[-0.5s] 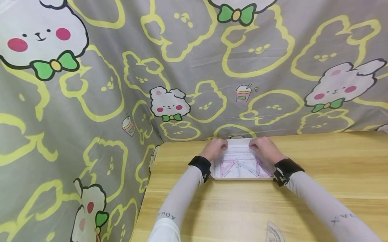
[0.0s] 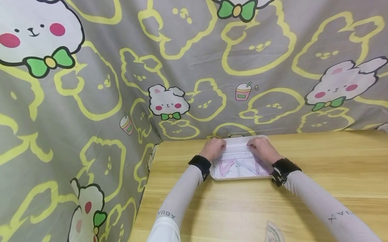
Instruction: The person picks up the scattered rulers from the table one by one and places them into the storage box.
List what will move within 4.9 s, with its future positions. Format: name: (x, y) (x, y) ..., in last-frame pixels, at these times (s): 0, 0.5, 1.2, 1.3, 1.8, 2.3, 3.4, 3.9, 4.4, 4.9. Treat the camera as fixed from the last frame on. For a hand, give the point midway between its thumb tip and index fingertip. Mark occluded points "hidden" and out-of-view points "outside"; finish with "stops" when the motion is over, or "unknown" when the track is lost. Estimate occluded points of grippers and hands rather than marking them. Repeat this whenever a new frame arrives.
clear straight ruler: (236, 146) (235, 147) (233, 153) stops
clear semicircular protractor: (275, 233) (275, 233) (275, 233) (275, 233) (275, 233) (272, 233) (264, 203) (263, 168) (260, 163) (258, 152)
left hand: (228, 149) (227, 152) (238, 163) (245, 174) (275, 233) outside (265, 200) (261, 166) (259, 157) (257, 149)
right hand: (253, 147) (252, 149) (267, 163) (273, 173) (280, 223) (281, 241) (281, 212) (279, 174) (276, 163) (271, 156)

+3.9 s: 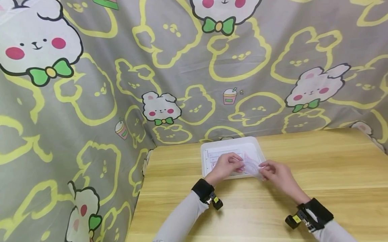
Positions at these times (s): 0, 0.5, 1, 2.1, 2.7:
clear semicircular protractor: (252, 167) (249, 163) (247, 153) (244, 148) (244, 148)
left hand: (249, 164) (246, 156) (245, 149) (238, 146) (241, 146)
right hand: (264, 170) (262, 160) (258, 154) (255, 149) (255, 148)

